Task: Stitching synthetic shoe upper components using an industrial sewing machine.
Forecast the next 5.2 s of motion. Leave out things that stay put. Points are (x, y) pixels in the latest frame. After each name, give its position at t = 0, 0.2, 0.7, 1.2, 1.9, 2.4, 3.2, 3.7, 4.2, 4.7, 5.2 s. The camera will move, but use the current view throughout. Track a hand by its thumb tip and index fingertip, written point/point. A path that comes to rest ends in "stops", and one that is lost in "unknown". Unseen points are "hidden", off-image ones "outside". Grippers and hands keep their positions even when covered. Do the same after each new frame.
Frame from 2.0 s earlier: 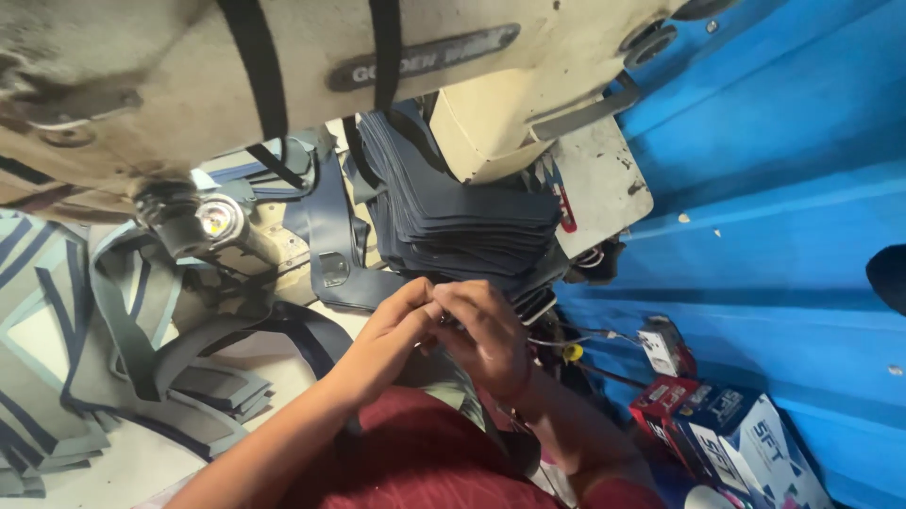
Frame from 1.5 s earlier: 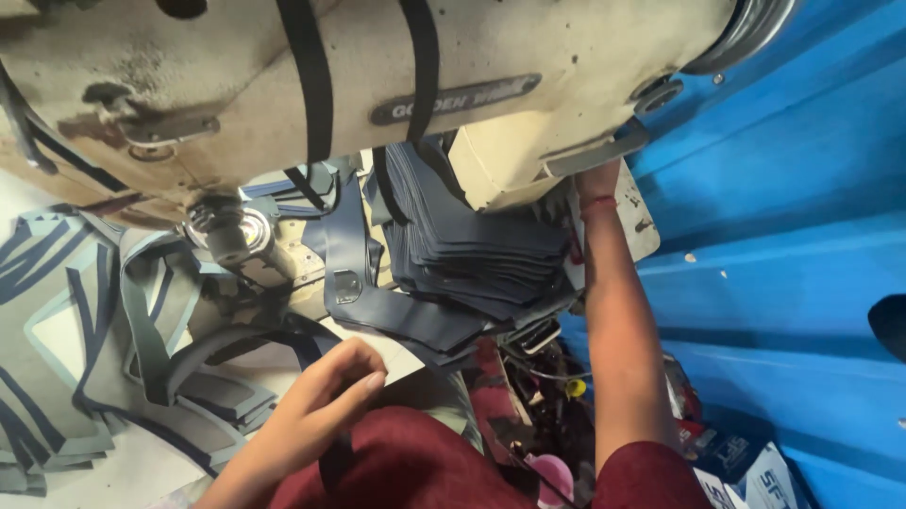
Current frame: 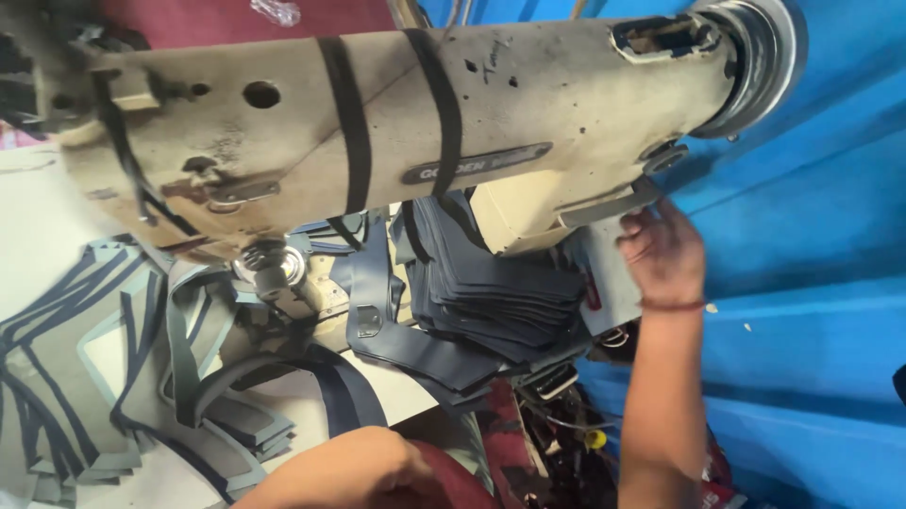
left hand: (425, 487)/(431, 476) (411, 490)/(428, 478) (422, 373)/(423, 365) (424, 440)/(431, 439) (359, 408)/(358, 399) (321, 432)/(322, 420) (163, 474)/(182, 436) (38, 423)/(63, 408) (244, 319)/(267, 331) (202, 362)/(230, 362) (283, 329)/(288, 302)
right hand: (665, 205)/(642, 189) (644, 179)/(635, 178) (595, 191)/(596, 171) (599, 183)/(600, 162) (602, 172)/(606, 154) (595, 184)/(603, 162) (622, 169)/(637, 159) (615, 219)/(626, 228) (274, 333)/(274, 322) (300, 285)/(300, 288) (315, 365)/(312, 368)

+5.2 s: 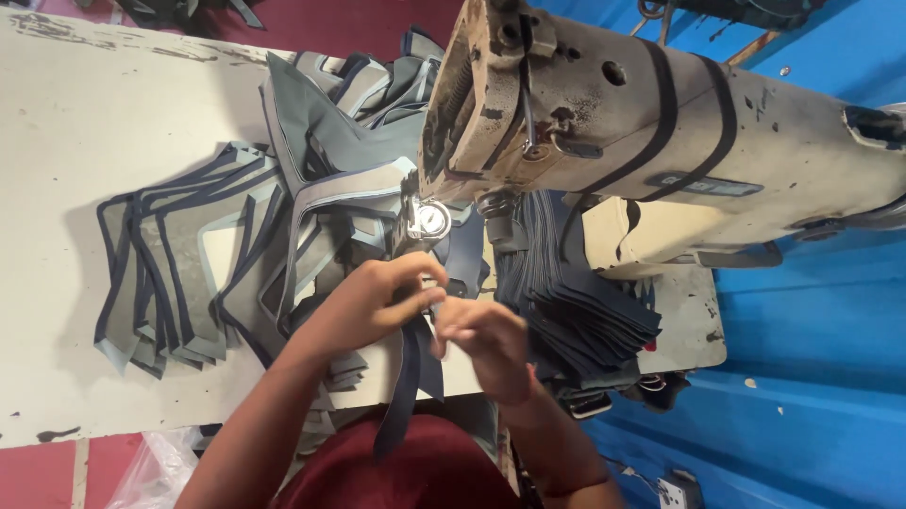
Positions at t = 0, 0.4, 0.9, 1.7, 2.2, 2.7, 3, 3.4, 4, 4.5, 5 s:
sewing machine handwheel: (899, 158) (899, 158) (899, 158) (899, 158) (899, 158) (897, 195) (875, 219) (881, 206) hidden hidden hidden
left hand: (426, 286)/(433, 263) (463, 324)/(462, 302) (425, 286)/(409, 283) (451, 302)/(443, 300) (427, 213)/(390, 168) (408, 245)/(400, 245) (403, 247)/(395, 247) (397, 261)/(387, 256) (415, 305)/(423, 270) (390, 263)/(387, 259) (356, 262)/(328, 232)
right hand: (465, 328)/(457, 330) (467, 239)/(463, 243) (497, 293)/(495, 298) (489, 402)/(506, 408) (537, 417)/(523, 395) (854, 177)/(885, 151) (852, 236)/(851, 210) (851, 229)/(858, 193) (421, 232)/(423, 211) (444, 289)/(447, 279) (460, 309)/(456, 286)

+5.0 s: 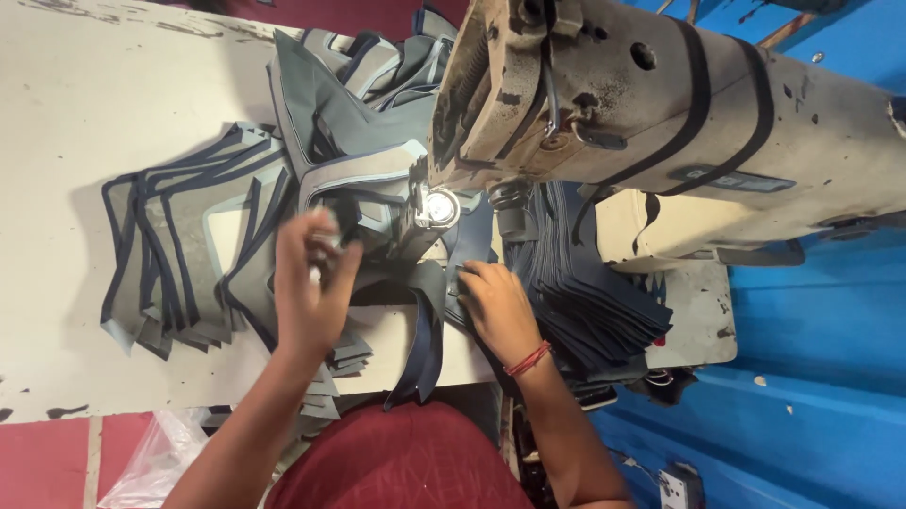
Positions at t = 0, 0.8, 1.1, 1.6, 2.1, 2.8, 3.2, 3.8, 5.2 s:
small metal bobbin cover plate: (463, 280) (443, 209) stops
grey shoe upper with navy lining: (396, 283) (337, 290) (328, 310) (345, 311) (358, 312) (361, 321) (372, 305) (393, 280) (419, 288)
left hand: (356, 251)/(327, 220) (315, 294)/(292, 259) (300, 276)/(295, 265) (340, 278)/(341, 273) (360, 264)/(351, 251) (354, 289)/(345, 267) (380, 265)/(382, 230) (398, 244)/(406, 207) (413, 259)/(395, 221)
right hand: (463, 300)/(460, 276) (470, 194)/(472, 192) (451, 167)/(463, 144) (462, 182)/(460, 173) (469, 186)/(466, 182) (439, 181)/(425, 164) (425, 281)/(428, 262) (437, 274)/(442, 252) (430, 240)/(438, 234)

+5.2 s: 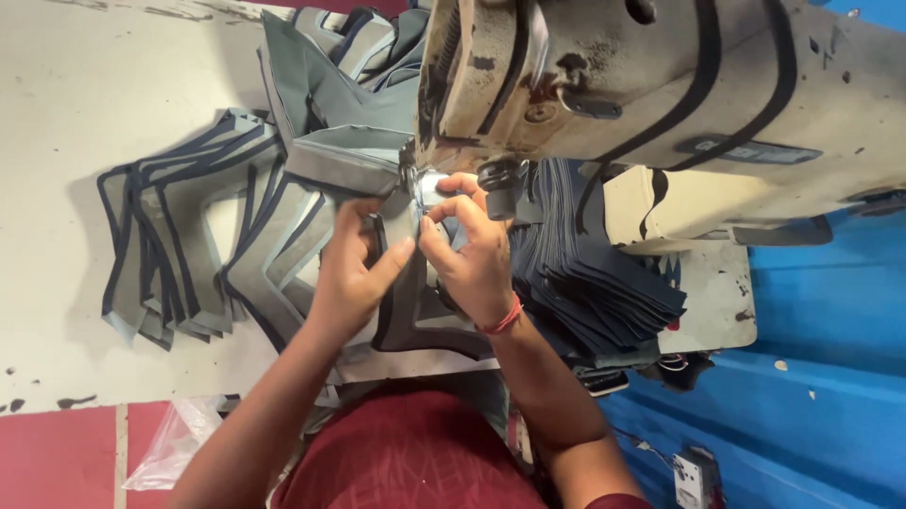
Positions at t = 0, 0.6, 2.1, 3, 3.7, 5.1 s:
grey shoe upper with navy lining: (401, 283) (399, 271) (409, 226) (398, 171) (380, 110) (353, 117)
left hand: (407, 247)/(388, 208) (389, 265)/(404, 234) (396, 243)/(399, 229) (383, 249)/(384, 245) (367, 174)/(364, 168) (421, 308)/(427, 296)
right hand: (424, 227)/(433, 220) (429, 220)/(436, 216) (449, 244)/(447, 250) (421, 223)/(414, 230) (417, 228)/(401, 247) (463, 291)/(465, 287)

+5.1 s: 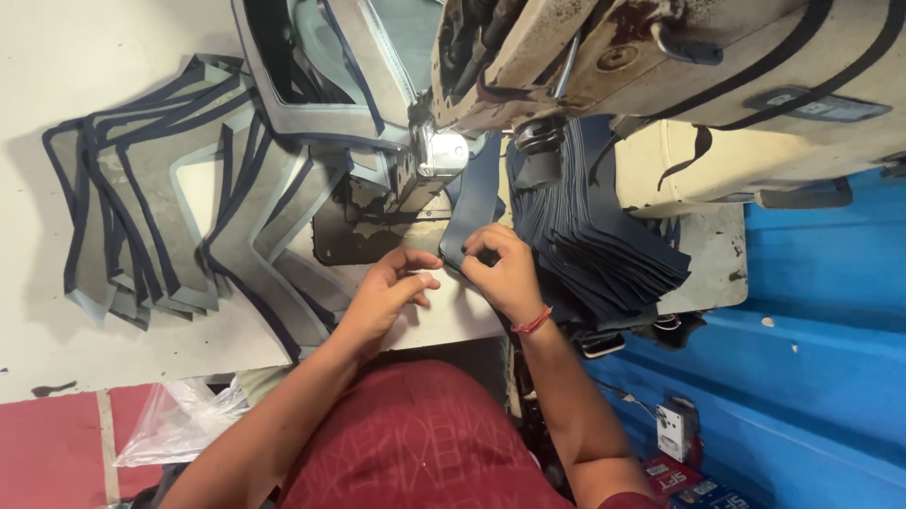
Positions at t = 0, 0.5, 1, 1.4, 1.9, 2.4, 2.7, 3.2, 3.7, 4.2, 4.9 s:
grey shoe panel with navy trim: (231, 250) (231, 250) (231, 250) (231, 250) (321, 251) (371, 190) (344, 290) (341, 282) (351, 323) (410, 343) (401, 314)
navy lining piece: (470, 226) (467, 234) (464, 246) (447, 346) (394, 353) (306, 273) (352, 272) (302, 251) hidden hidden hidden
left hand: (426, 276)/(432, 263) (420, 281)/(425, 267) (443, 278)/(444, 248) (426, 369)/(441, 359) (399, 359)/(415, 347) (299, 259)/(307, 251) (315, 250)/(334, 244) (329, 266)/(350, 252) (308, 247)/(294, 208) (404, 204)/(390, 168) (401, 171)/(397, 149)
right hand: (469, 258)/(471, 254) (464, 252)/(468, 250) (482, 246)/(483, 244) (377, 256)/(376, 243) (370, 278)/(353, 251) (410, 246)/(397, 237) (401, 322)/(375, 297) (395, 318)/(384, 289) (386, 325)/(387, 321) (435, 345)/(433, 355) (437, 316)/(434, 328)

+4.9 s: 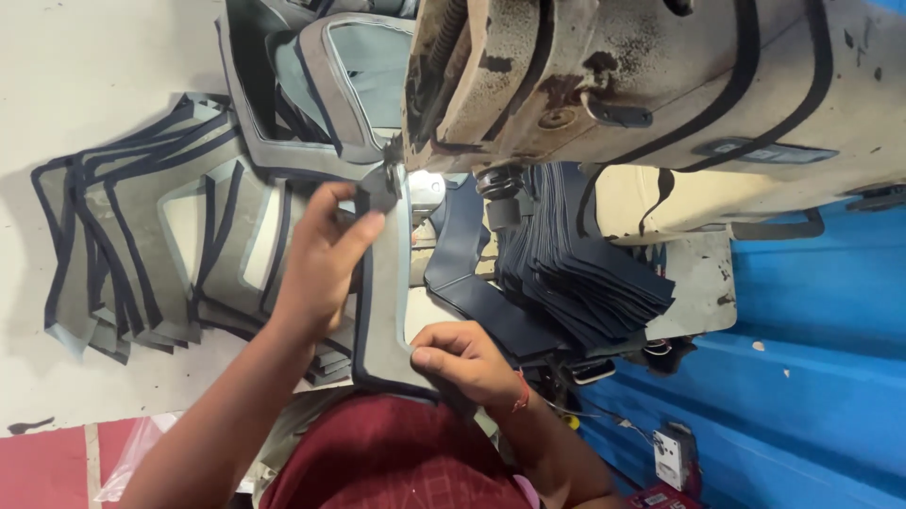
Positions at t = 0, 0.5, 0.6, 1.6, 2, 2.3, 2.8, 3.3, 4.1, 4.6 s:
grey shoe panel with navy trim: (385, 353) (399, 278) (400, 270) (387, 160) (376, 147) (374, 113) stops
navy lining piece: (452, 276) (452, 276) (452, 276) (452, 276) (452, 276) (452, 276) (448, 260) (449, 274) (409, 302) (371, 351)
grey shoe panel with navy trim: (287, 293) (287, 293) (287, 293) (287, 293) (287, 293) (287, 293) (287, 293) (287, 293) (287, 293) (343, 276)
left hand: (380, 219)/(377, 196) (387, 287)/(391, 272) (389, 278)/(390, 261) (368, 240)/(370, 231) (360, 186)/(356, 191) (354, 160)/(351, 156) (393, 301)/(397, 280) (421, 304)/(422, 291) (392, 347)/(402, 324) (359, 358)/(375, 352)
right hand: (420, 356)/(417, 367) (439, 282)/(434, 293) (441, 273)/(436, 279) (417, 226)/(406, 232) (413, 232)/(398, 255) (395, 260)/(381, 257) (442, 287)/(448, 279) (448, 292)/(454, 288) (400, 313)/(397, 302) (404, 304)/(390, 289)

